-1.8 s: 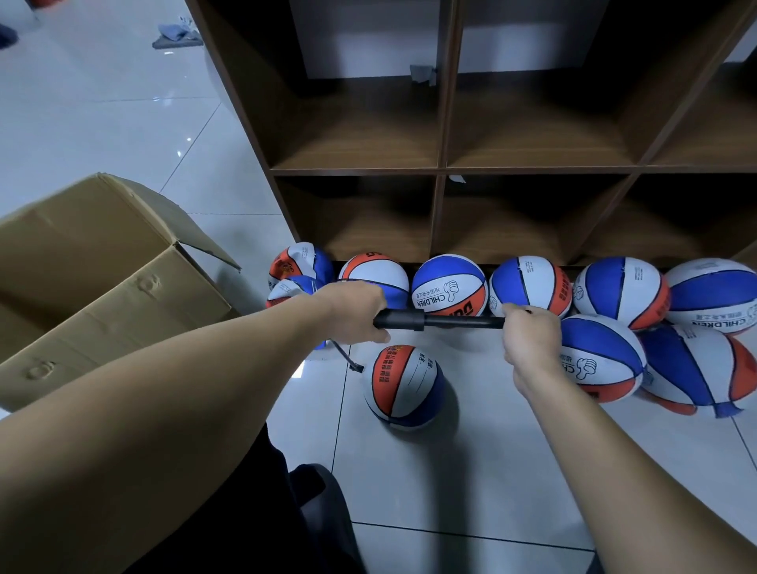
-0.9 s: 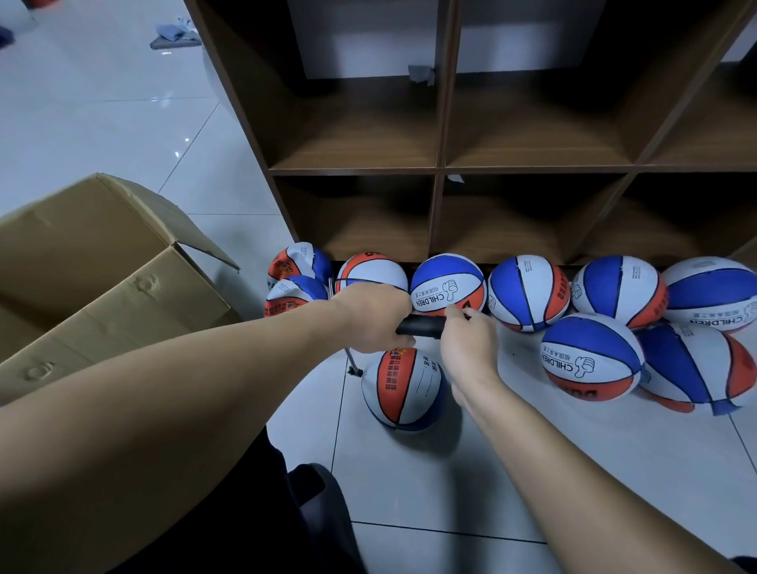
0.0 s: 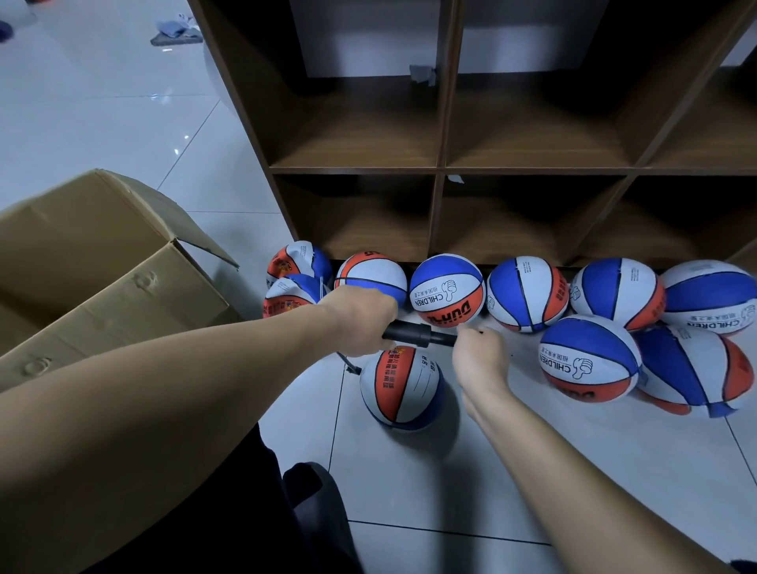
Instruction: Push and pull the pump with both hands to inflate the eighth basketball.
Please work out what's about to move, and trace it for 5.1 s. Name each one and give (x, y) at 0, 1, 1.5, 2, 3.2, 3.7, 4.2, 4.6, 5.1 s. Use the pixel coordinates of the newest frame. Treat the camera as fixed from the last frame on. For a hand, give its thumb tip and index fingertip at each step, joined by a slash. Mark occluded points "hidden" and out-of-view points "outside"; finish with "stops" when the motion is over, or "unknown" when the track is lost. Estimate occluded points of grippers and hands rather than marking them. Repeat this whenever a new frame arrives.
black hand pump with hose: (400, 331) (393, 325) (405, 330) (415, 329) (414, 332) (390, 319) (412, 331) (417, 329) (393, 324)
left hand: (393, 337)/(379, 329) (383, 334)/(369, 328) (396, 333)/(383, 330) (406, 337)/(393, 330) (408, 339)/(392, 333) (384, 329)/(367, 325) (405, 334)/(389, 330) (409, 338)/(396, 330) (387, 331)/(372, 327)
right hand: (468, 332)/(462, 343) (498, 334)/(504, 338) (462, 325)/(464, 335) (461, 320)/(466, 333) (456, 319)/(460, 333) (498, 321)/(504, 333) (465, 319)/(460, 337) (459, 319)/(463, 334) (500, 327)/(509, 339)

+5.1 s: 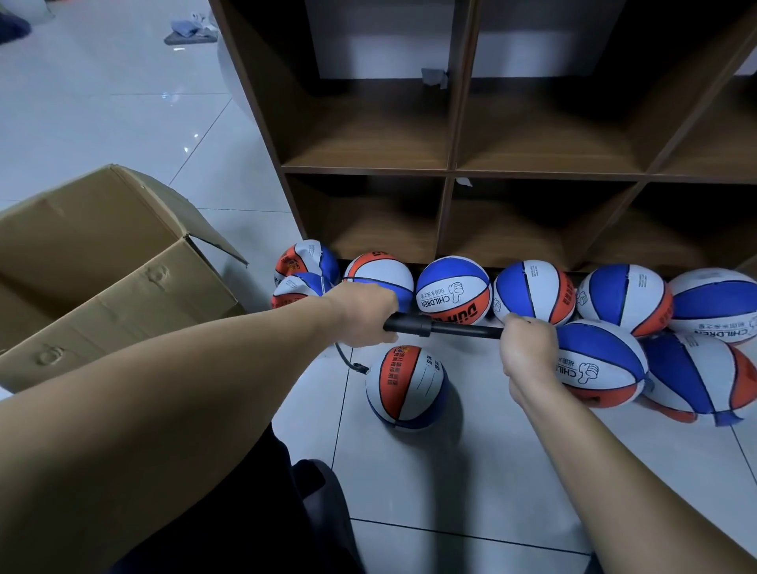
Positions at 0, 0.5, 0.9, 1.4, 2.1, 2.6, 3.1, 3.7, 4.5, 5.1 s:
black hand pump with hose: (401, 323) (420, 329) (426, 323) (403, 320) (421, 331) (411, 323) (413, 322) (421, 329) (412, 322) (423, 331)
left hand: (395, 331)/(379, 326) (413, 333)/(401, 326) (422, 334)/(406, 326) (396, 332)/(380, 324) (415, 338)/(401, 330) (401, 331)/(388, 326) (405, 328)/(392, 327) (415, 335)/(403, 330) (405, 330)/(389, 324) (419, 339)/(405, 330)
right hand: (507, 329)/(516, 341) (472, 324)/(470, 339) (468, 314)/(474, 330) (513, 327)/(529, 337) (465, 326)/(468, 338) (491, 325)/(503, 338) (496, 322)/(497, 336) (466, 323)/(468, 336) (508, 324)/(504, 337) (466, 326)/(469, 338)

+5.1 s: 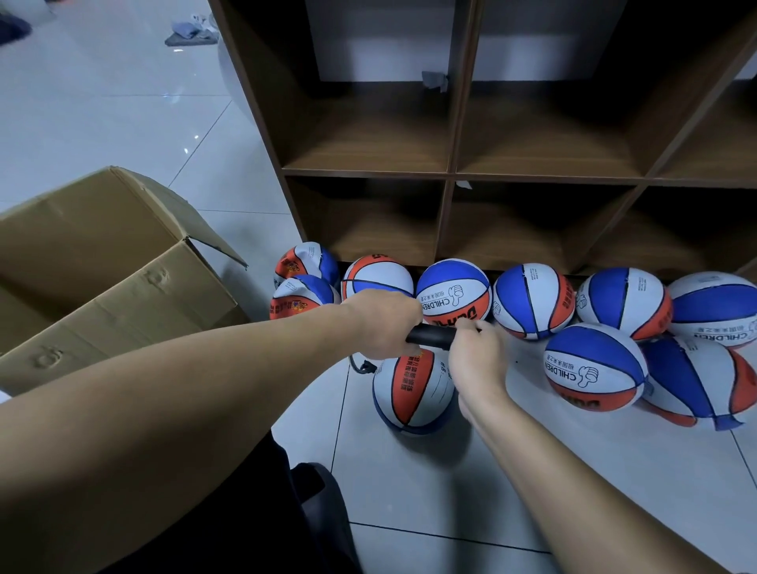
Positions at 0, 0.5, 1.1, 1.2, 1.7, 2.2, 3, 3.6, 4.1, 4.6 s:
black hand pump with hose: (423, 335) (397, 329) (422, 339) (426, 340) (410, 329) (416, 328) (423, 332) (408, 334) (422, 335) (387, 329)
left hand: (420, 343)/(405, 334) (382, 347)/(370, 336) (412, 343)/(400, 334) (416, 342)/(405, 334) (395, 338)/(386, 331) (407, 332)/(394, 328) (410, 339)/(401, 332) (401, 339)/(389, 334) (416, 342)/(399, 334) (375, 343)/(361, 333)
right hand: (466, 330)/(469, 342) (503, 337)/(516, 345) (476, 337)/(468, 349) (470, 338)/(465, 348) (490, 328)/(490, 338) (491, 326)/(486, 339) (480, 324)/(481, 332) (482, 331)/(477, 344) (461, 325)/(465, 336) (491, 329)/(485, 326)

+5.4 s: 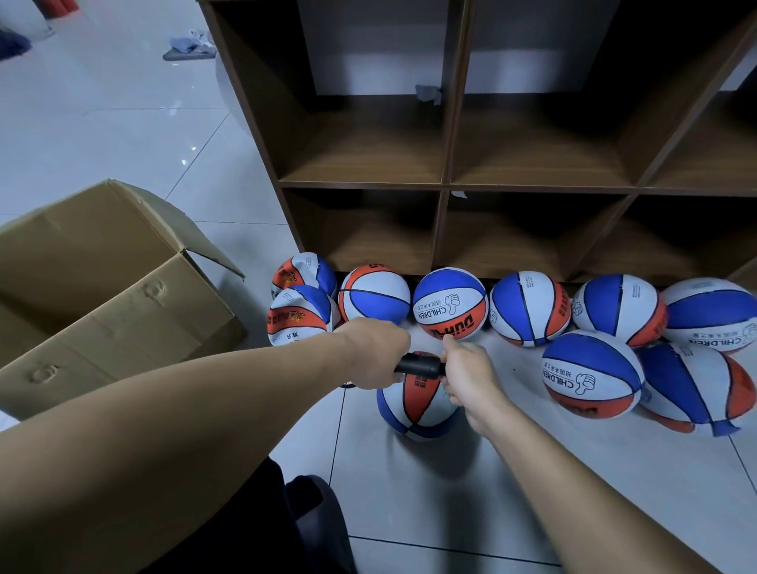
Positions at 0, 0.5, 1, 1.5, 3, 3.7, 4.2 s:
black hand pump with hose: (412, 363) (387, 341) (392, 350) (416, 360) (413, 352) (387, 352) (417, 359)
left hand: (400, 370)/(386, 362) (375, 352)/(361, 346) (386, 358)/(368, 353) (408, 368)/(391, 362) (406, 360)/(389, 353) (380, 354)/(363, 352) (414, 364)/(396, 359)
right hand: (450, 337)/(442, 357) (485, 339)/(485, 350) (470, 336)/(474, 349) (446, 323)/(453, 354) (439, 321)/(445, 351) (455, 333)/(477, 362) (438, 322)/(462, 357)

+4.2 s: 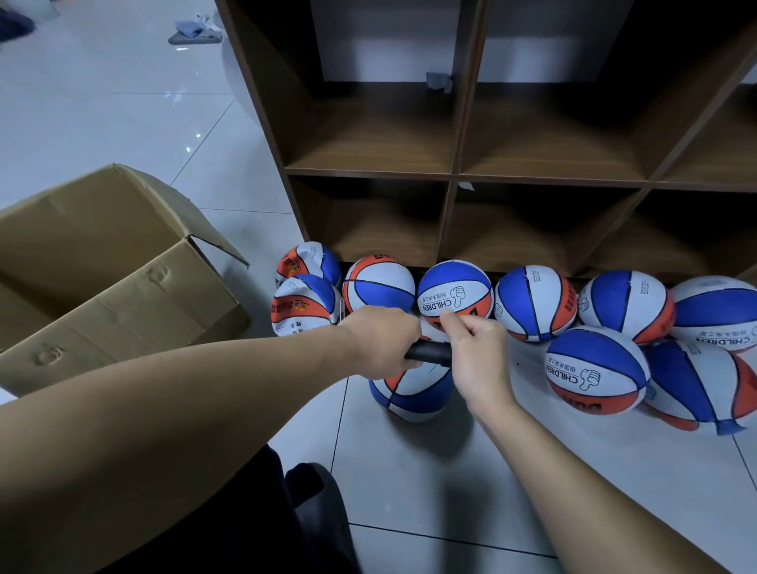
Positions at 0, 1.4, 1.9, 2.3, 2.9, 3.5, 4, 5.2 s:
black hand pump with hose: (422, 350) (426, 341) (392, 323) (408, 337) (425, 343) (401, 326) (423, 341) (408, 334)
left hand: (418, 355)/(401, 350) (417, 342)/(405, 337) (377, 328)/(368, 328) (398, 339)/(385, 337) (417, 345)/(403, 340) (393, 333)/(377, 329) (414, 341)/(401, 337) (402, 341)/(385, 339)
right hand: (445, 313)/(468, 349) (452, 328)/(475, 339) (496, 329)/(523, 344) (458, 315)/(490, 340) (444, 308)/(469, 340) (479, 308)/(510, 333) (451, 314)/(472, 341) (466, 313)/(496, 322)

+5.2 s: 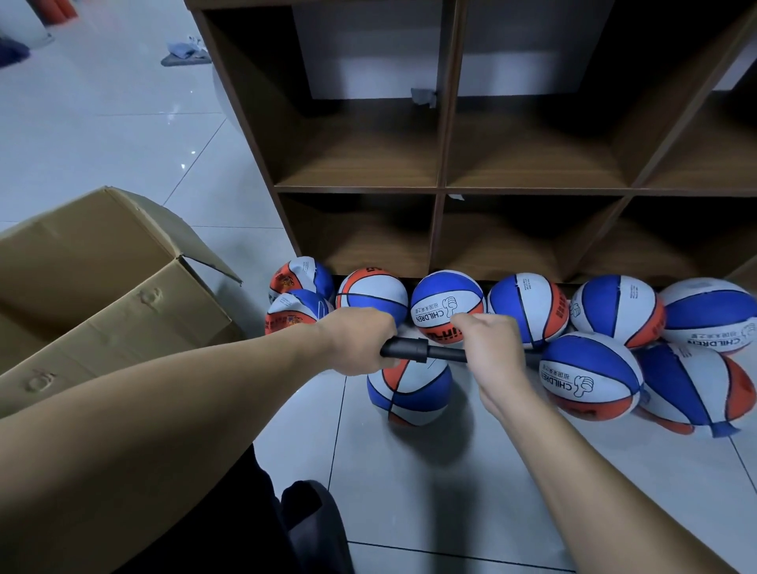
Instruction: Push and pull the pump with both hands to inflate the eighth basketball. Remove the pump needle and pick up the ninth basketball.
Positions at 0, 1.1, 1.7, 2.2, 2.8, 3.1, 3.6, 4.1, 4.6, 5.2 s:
black hand pump with hose: (399, 348) (391, 332) (405, 351) (418, 357) (393, 342) (402, 351) (413, 345) (377, 324) (347, 342) (416, 367)
red, white and blue basketball: (409, 386) (409, 386) (409, 386) (409, 386) (409, 386) (409, 386) (409, 386) (405, 380) (425, 408) (443, 421)
left hand: (393, 355)/(376, 354) (377, 338)/(364, 335) (398, 352)/(381, 349) (408, 357)/(396, 352) (380, 347)/(369, 346) (393, 355)/(380, 351) (406, 346)/(393, 347) (372, 335)/(359, 337) (340, 363)/(329, 362) (429, 397)/(407, 392)
right hand: (455, 325)/(485, 334) (485, 315)/(512, 332) (451, 329)/(481, 348) (439, 331)/(456, 356) (481, 316)/(509, 337) (452, 320)/(481, 346) (432, 310)/(453, 335) (409, 357)/(400, 339) (399, 428)/(428, 354) (430, 450)/(444, 374)

